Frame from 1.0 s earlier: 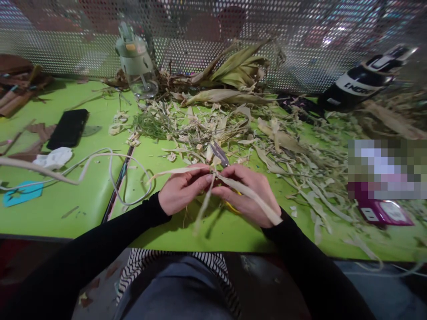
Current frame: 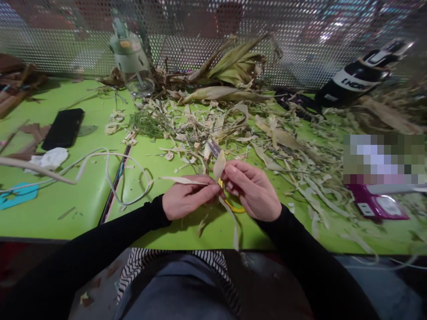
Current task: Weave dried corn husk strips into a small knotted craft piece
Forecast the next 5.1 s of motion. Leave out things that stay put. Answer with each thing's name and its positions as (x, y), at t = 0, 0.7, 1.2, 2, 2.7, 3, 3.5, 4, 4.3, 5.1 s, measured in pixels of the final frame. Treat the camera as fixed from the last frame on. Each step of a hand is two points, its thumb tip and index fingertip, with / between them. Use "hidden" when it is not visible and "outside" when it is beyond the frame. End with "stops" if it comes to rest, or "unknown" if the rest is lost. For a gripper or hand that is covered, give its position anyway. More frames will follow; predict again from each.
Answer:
knotted corn husk strips: (218, 181) (211, 175) (213, 169) (209, 175) (211, 176) (207, 169) (206, 183) (208, 176) (207, 178) (205, 170)
left hand: (219, 186)/(216, 200) (209, 178)/(222, 184) (211, 171)/(217, 171) (212, 175)/(210, 176) (211, 179)/(207, 175) (208, 172)/(206, 170) (209, 196)/(208, 192) (214, 186)/(211, 186) (213, 189)/(210, 183) (207, 174)/(201, 170)
right hand: (222, 170)/(215, 175) (226, 159)/(214, 175) (219, 173)/(221, 168) (212, 175)/(213, 175) (213, 168)/(219, 170) (209, 168)/(216, 166) (209, 179)/(207, 179) (207, 161)/(213, 175) (212, 163)/(209, 166) (211, 175)/(208, 175)

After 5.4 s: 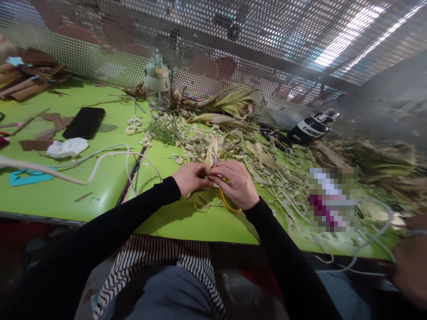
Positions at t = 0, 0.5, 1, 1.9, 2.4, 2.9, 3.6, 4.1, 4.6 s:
knotted corn husk strips: (207, 174) (216, 171) (217, 178) (213, 178) (217, 181) (217, 184) (216, 188) (215, 184) (219, 182)
left hand: (212, 185)/(211, 180) (218, 173)/(215, 177) (219, 179)/(214, 181) (216, 177)/(212, 178) (218, 184)/(216, 179) (220, 187)/(219, 181) (220, 194)/(219, 188) (216, 188)/(219, 182) (216, 186)/(217, 182)
right hand: (210, 175)/(209, 175) (216, 170)/(223, 152) (226, 172)/(218, 166) (219, 178)/(218, 177) (224, 178)/(224, 182) (222, 179)/(223, 181) (222, 187)/(220, 191) (221, 179)/(220, 177) (226, 178)/(227, 180)

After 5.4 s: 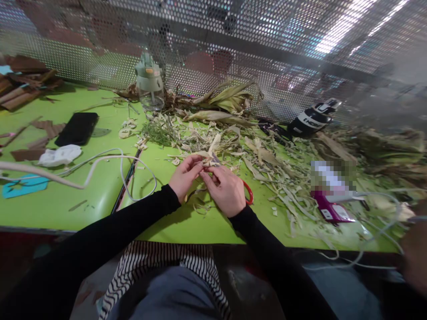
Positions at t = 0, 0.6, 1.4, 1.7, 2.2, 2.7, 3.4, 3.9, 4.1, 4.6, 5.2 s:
knotted corn husk strips: (206, 164) (204, 164) (212, 167) (214, 172) (214, 177) (211, 169) (217, 177) (212, 171) (213, 167) (216, 173) (221, 172)
left hand: (204, 164)/(203, 158) (211, 164)/(206, 164) (214, 166)/(213, 167) (217, 171)/(217, 175) (219, 174)/(210, 186) (216, 172)/(211, 172) (223, 189)/(216, 193) (215, 166)/(213, 180) unknown
right hand: (202, 172)/(204, 171) (202, 178)/(210, 187) (220, 169)/(219, 179) (221, 161)/(216, 166) (218, 161)/(215, 175) (216, 182)/(224, 194) (216, 171)/(214, 172) (218, 166)/(213, 169) (218, 166)/(216, 168) (222, 166)/(222, 169) (229, 165)/(227, 168)

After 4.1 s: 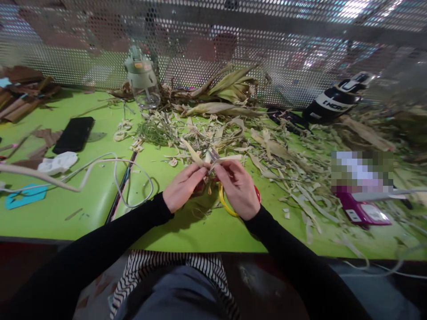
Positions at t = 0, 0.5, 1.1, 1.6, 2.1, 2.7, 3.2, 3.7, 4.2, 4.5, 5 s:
knotted corn husk strips: (210, 168) (214, 174) (219, 173) (214, 174) (213, 175) (212, 174) (211, 175) (213, 174) (211, 175) stops
right hand: (215, 167)/(213, 169) (219, 167)/(220, 170) (227, 166)/(226, 169) (218, 169)/(218, 171) (220, 168)/(219, 169) (219, 167)/(220, 169) (219, 163)/(221, 170) (220, 165)/(221, 169) (216, 169)/(217, 170) stops

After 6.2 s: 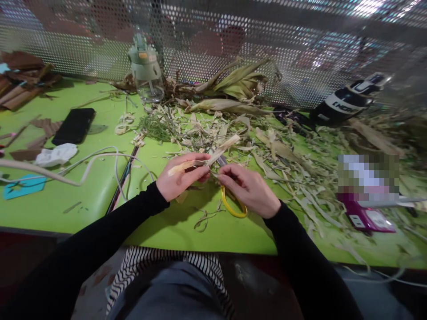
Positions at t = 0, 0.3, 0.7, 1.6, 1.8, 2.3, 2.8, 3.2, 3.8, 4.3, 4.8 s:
knotted corn husk strips: (209, 165) (209, 171) (207, 167) (217, 170) stops
left hand: (212, 169)/(211, 163) (213, 177)/(210, 172) (208, 168)/(206, 166) (205, 181)/(212, 167) (212, 173)/(214, 167) (212, 175)/(215, 168) (215, 176)/(217, 171) (213, 167)/(208, 169) (217, 174)/(209, 177) (213, 170)/(212, 174) (214, 173)/(210, 179)
right hand: (217, 177)/(219, 181) (214, 178)/(213, 186) (215, 182)/(216, 189) (219, 175)/(217, 174) (219, 176)/(217, 175) (220, 178)/(216, 177) (220, 178)/(218, 176) (223, 172)/(220, 167) (215, 177)/(214, 175) (222, 168)/(216, 181) (220, 170)/(218, 186)

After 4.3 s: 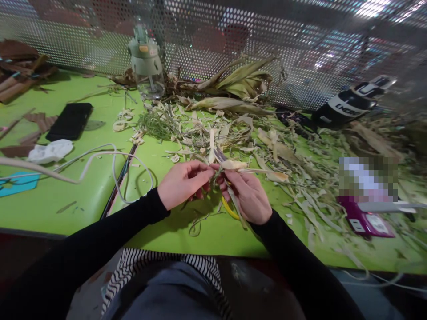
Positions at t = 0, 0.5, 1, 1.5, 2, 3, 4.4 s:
knotted corn husk strips: (218, 173) (218, 173) (218, 176) (218, 176) (221, 177) (221, 179) (222, 182)
left hand: (215, 171)/(214, 175) (216, 175)/(211, 181) (216, 180)/(211, 183) (209, 187)/(210, 184) (209, 197)/(209, 196) (218, 182)/(215, 188) (218, 185)/(217, 198)
right hand: (225, 169)/(217, 182) (222, 171)/(220, 188) (225, 171)/(221, 179) (221, 173)/(220, 182) (226, 171)/(221, 178) (225, 174)/(222, 174) (219, 156)/(213, 166)

